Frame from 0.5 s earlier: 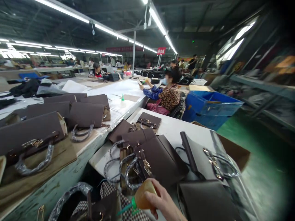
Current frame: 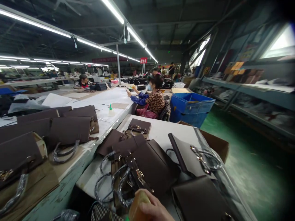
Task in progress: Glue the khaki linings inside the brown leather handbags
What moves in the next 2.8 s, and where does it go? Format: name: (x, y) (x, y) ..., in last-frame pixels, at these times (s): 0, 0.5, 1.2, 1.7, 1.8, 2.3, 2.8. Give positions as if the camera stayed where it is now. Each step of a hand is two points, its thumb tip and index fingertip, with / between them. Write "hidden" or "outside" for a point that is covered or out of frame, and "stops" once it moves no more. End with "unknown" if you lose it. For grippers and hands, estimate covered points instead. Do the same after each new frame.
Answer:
amber glue bottle with green nozzle: (139, 206) (140, 198) (131, 208) (130, 211) (131, 209) (133, 212) (133, 211)
right hand: (144, 209)/(137, 198) (140, 197)/(139, 195) (128, 211)/(130, 196) (126, 214)/(127, 199) (127, 213)/(128, 198) (128, 211)/(130, 205) (128, 207)/(131, 205)

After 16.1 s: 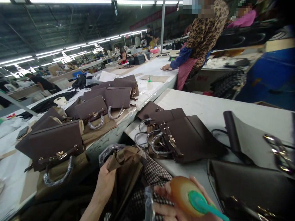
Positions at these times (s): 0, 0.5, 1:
amber glue bottle with green nozzle: (187, 195) (192, 167) (164, 167)
brown handbag with khaki lining: (124, 175) (133, 191) (124, 188)
left hand: (122, 162)/(122, 155) (117, 189)/(117, 169) (122, 176)/(120, 175)
right hand: (189, 176)/(169, 189) (195, 148)/(174, 156) (164, 149)/(151, 166)

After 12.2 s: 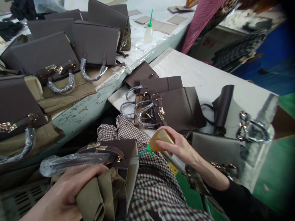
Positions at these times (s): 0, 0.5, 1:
amber glue bottle with green nozzle: (160, 141) (160, 144) (159, 147)
left hand: (99, 193)/(106, 171) (107, 199)/(113, 190) (103, 195)/(110, 177)
right hand: (156, 141)/(157, 133) (156, 141)/(156, 140) (155, 145)/(155, 143)

